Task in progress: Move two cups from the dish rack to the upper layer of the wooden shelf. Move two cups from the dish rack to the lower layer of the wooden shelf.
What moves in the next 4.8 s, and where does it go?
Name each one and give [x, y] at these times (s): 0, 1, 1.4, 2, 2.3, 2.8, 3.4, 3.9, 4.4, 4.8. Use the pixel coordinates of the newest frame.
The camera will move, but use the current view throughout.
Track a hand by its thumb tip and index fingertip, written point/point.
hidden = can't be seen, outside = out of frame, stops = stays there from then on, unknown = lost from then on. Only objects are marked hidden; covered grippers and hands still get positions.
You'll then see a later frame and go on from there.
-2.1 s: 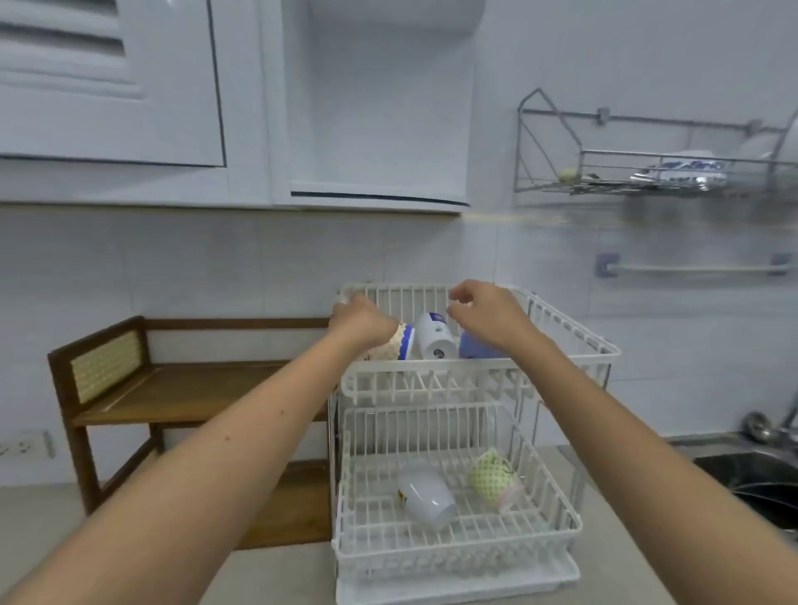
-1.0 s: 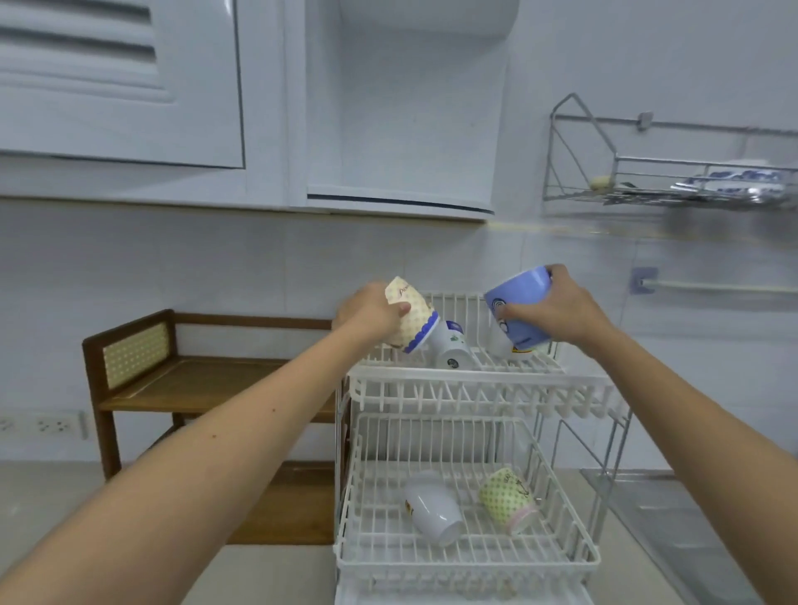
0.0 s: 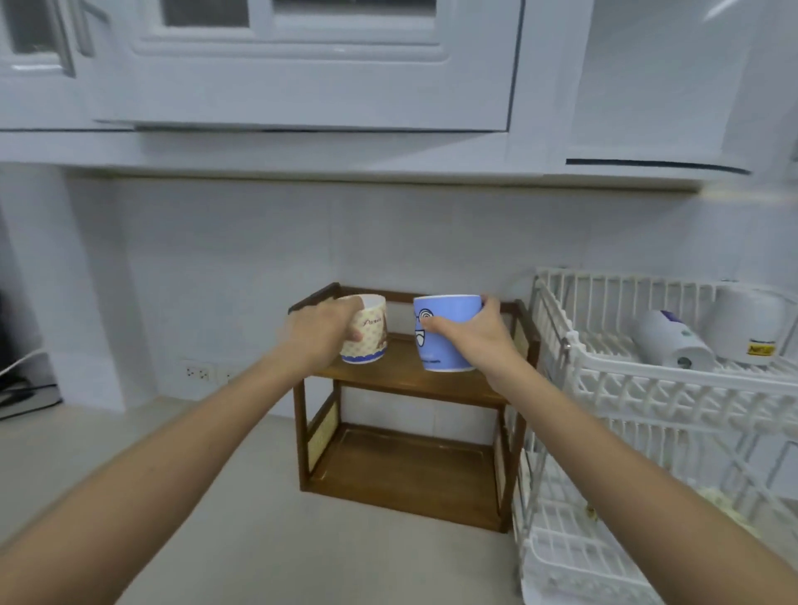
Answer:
blue cartoon face mug: [448, 332] [412, 340] [412, 338] stops
small white mug with blue logo: [671, 341] [671, 341] [671, 341] [671, 341] [671, 341] [671, 341] [671, 341] [668, 355] [658, 350] [684, 261]
white Jotun mug: [746, 324] [746, 324] [746, 324] [746, 324] [746, 324] [746, 324] [746, 324] [738, 332] [737, 337] outside
left hand: [356, 334]/[356, 312] [340, 342]/[337, 320] [376, 348]/[353, 301] [363, 343]/[360, 300] [367, 332]/[359, 303] [367, 310]/[364, 283] [633, 307]/[640, 288] [719, 312]/[643, 287] [706, 352]/[635, 309] [724, 264]/[676, 249]
right hand: [421, 318]/[463, 305] [390, 340]/[429, 322] [394, 349]/[427, 323] [390, 345]/[424, 320] [390, 343]/[429, 308] [404, 306]/[439, 283] [693, 291]/[700, 285] [770, 318]/[732, 287] [765, 332]/[705, 314] outside

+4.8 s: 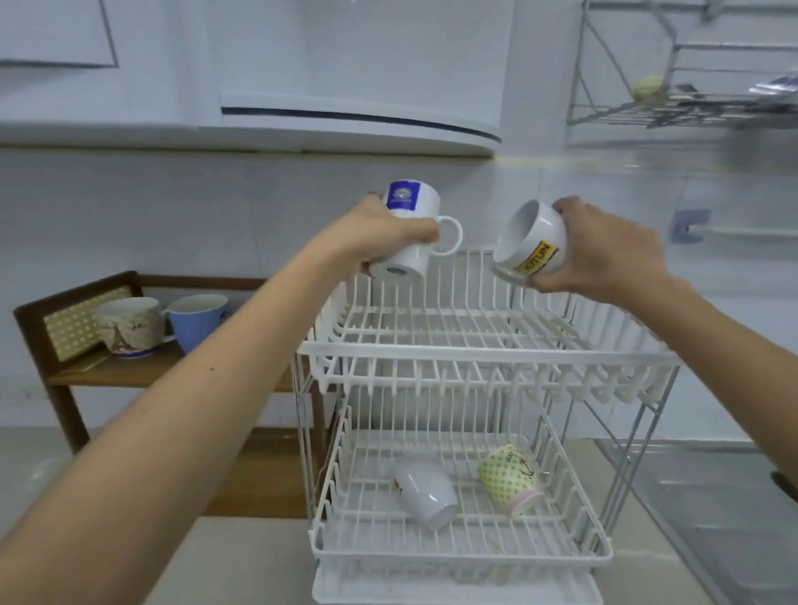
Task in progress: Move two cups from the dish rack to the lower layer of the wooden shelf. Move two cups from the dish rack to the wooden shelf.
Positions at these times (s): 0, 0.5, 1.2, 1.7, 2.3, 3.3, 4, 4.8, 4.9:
small white mug with blue logo: [407, 230] [91, 316] [87, 498] [163, 452] [167, 444] [159, 450] stops
white Jotun mug: [532, 243] [267, 306] [191, 470] [227, 450] stops
white Jotun mug with broken handle: [425, 490] [425, 490] [425, 490] [425, 490] [425, 490] [425, 490] [421, 484] [301, 570] [229, 589]
green dotted anchor mug: [511, 479] [511, 479] [511, 479] [511, 479] [511, 479] [511, 479] [501, 470] [431, 516] [388, 553]
left hand: [434, 231]/[405, 217] [133, 314]/[105, 294] [105, 493]/[72, 466] [166, 462]/[148, 437] [168, 462]/[143, 426] [374, 557]/[392, 525] [448, 476]/[397, 488] outside/[298, 535] outside/[249, 554]
right hand: [522, 281]/[551, 217] [213, 357]/[276, 264] [147, 481]/[212, 447] [195, 456]/[250, 432] [195, 467]/[248, 438] [448, 532]/[453, 498] [485, 497]/[527, 457] [422, 566]/[402, 500] [377, 599]/[349, 526]

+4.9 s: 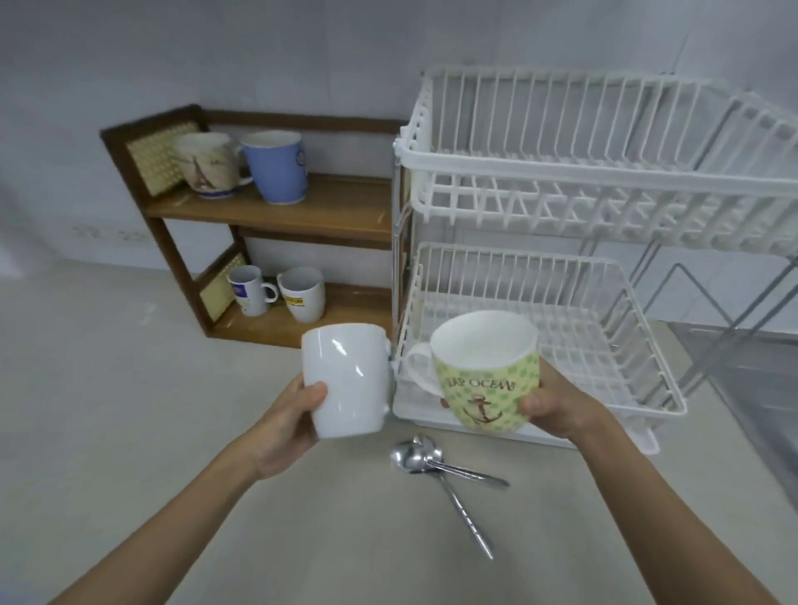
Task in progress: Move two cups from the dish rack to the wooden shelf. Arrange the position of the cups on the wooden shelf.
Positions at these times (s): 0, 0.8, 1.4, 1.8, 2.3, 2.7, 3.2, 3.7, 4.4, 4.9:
white Jotun mug with broken handle: [347, 379] [233, 300] [246, 314] [252, 312] [334, 304] [358, 297] stops
green dotted anchor mug: [486, 371] [302, 194] [349, 175] [354, 181] stops
left hand: [332, 396]/[351, 362] [242, 287]/[232, 279] [253, 306]/[240, 290] [262, 309]/[249, 287] [346, 309]/[323, 285] [373, 301]/[343, 282] [374, 311]/[350, 289] [312, 355]/[314, 338] [173, 129]/[173, 100] [228, 152]/[225, 139]
right hand: [489, 396]/[447, 348] [263, 197]/[331, 169] [314, 181]/[379, 152] [315, 219]/[347, 189] [309, 415]/[340, 389] [308, 415]/[342, 388] [308, 414]/[343, 388] [307, 415]/[341, 387] [262, 136]/[275, 128] [289, 172]/[271, 135]

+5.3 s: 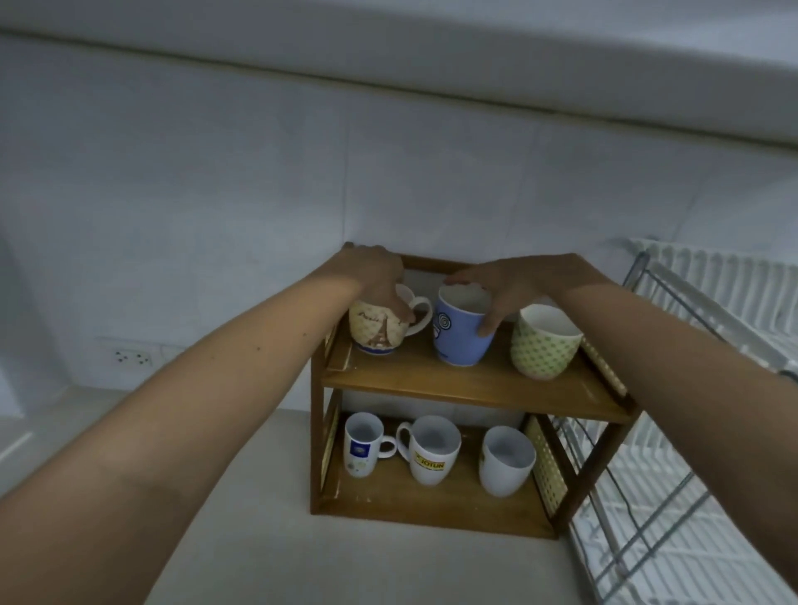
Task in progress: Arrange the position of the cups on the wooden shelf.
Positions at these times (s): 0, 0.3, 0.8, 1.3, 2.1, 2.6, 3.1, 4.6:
cream Eiffel Tower mug: [379, 322] [380, 316] [380, 314] [382, 315] [380, 298] [380, 298] [380, 298] [381, 317]
left hand: [416, 321]/[395, 284] [404, 318]/[406, 278] [400, 314]/[407, 271] [392, 314]/[413, 275] [505, 319]/[467, 286] [490, 318]/[473, 283] [501, 313]/[473, 263] [410, 311]/[409, 265]
right hand: [474, 333]/[446, 278] [460, 332]/[459, 278] [462, 322]/[452, 278] [449, 311]/[469, 286] [529, 334]/[552, 311] [546, 342]/[539, 299] [535, 337]/[542, 291] [483, 280]/[494, 264]

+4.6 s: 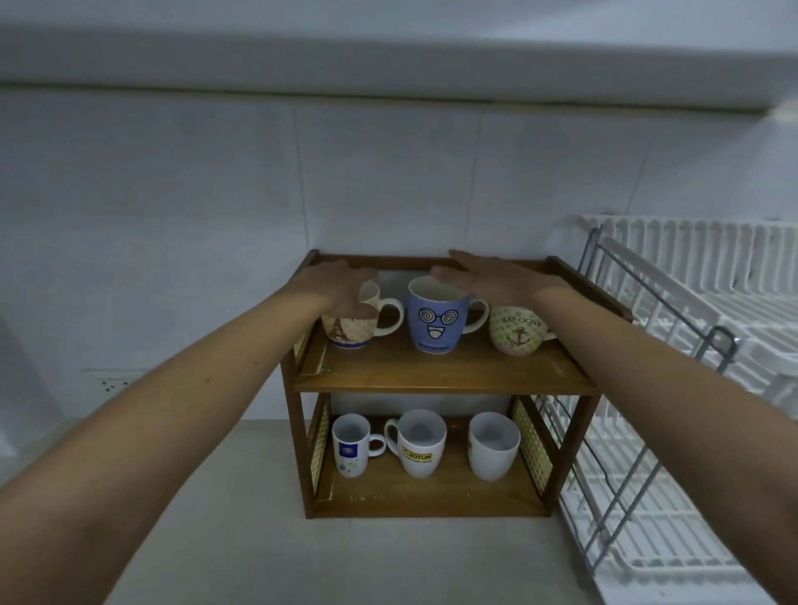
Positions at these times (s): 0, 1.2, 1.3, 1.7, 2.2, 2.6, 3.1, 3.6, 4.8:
left hand: [377, 309]/[374, 265] [370, 418]/[376, 379] [359, 466]/[374, 442] [367, 452]/[362, 411] [375, 439]/[360, 421] [344, 459]/[377, 430] [379, 440]/[362, 419] [363, 450]/[368, 417] [351, 454]/[370, 422]
right hand: [440, 271]/[455, 255] [478, 369]/[473, 354] [446, 430]/[442, 424] [400, 446]/[400, 402] [410, 456]/[410, 410] [414, 460]/[411, 417] [415, 460]/[410, 412] [421, 460]/[411, 411] [400, 443]/[412, 413]

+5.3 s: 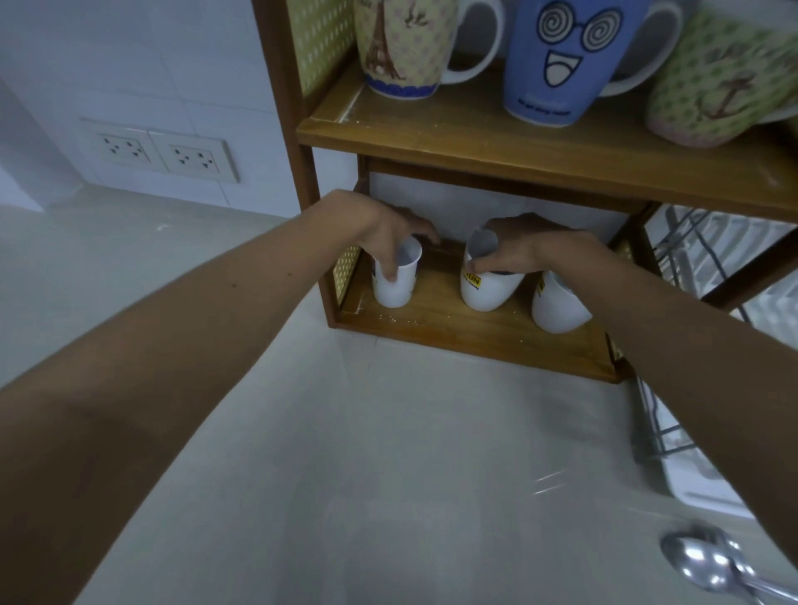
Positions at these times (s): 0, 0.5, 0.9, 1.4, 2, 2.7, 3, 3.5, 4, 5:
white Jotun mug: [490, 273] [486, 273] [485, 272] [489, 270] [489, 270] [489, 270] [489, 270] [489, 270] [488, 272] [509, 289]
white Jotun mug with broken handle: [562, 299] [562, 299] [562, 299] [562, 299] [596, 310] [582, 307] [581, 302] stops
left hand: [394, 281]/[426, 242] [425, 258]/[398, 221] [421, 260]/[414, 218] [428, 261]/[414, 206] [469, 451]/[435, 392] [459, 445]/[436, 394] [459, 445]/[436, 396] [459, 446]/[436, 397] [457, 444]/[436, 395] [518, 496]/[503, 436]
right hand: [465, 268]/[484, 231] [489, 277]/[457, 231] [493, 276]/[452, 233] [491, 266]/[476, 207] [560, 293]/[571, 247] [560, 308]/[552, 244] [562, 304]/[555, 237] [535, 291]/[546, 225] [476, 278]/[503, 232] [615, 573]/[636, 507]

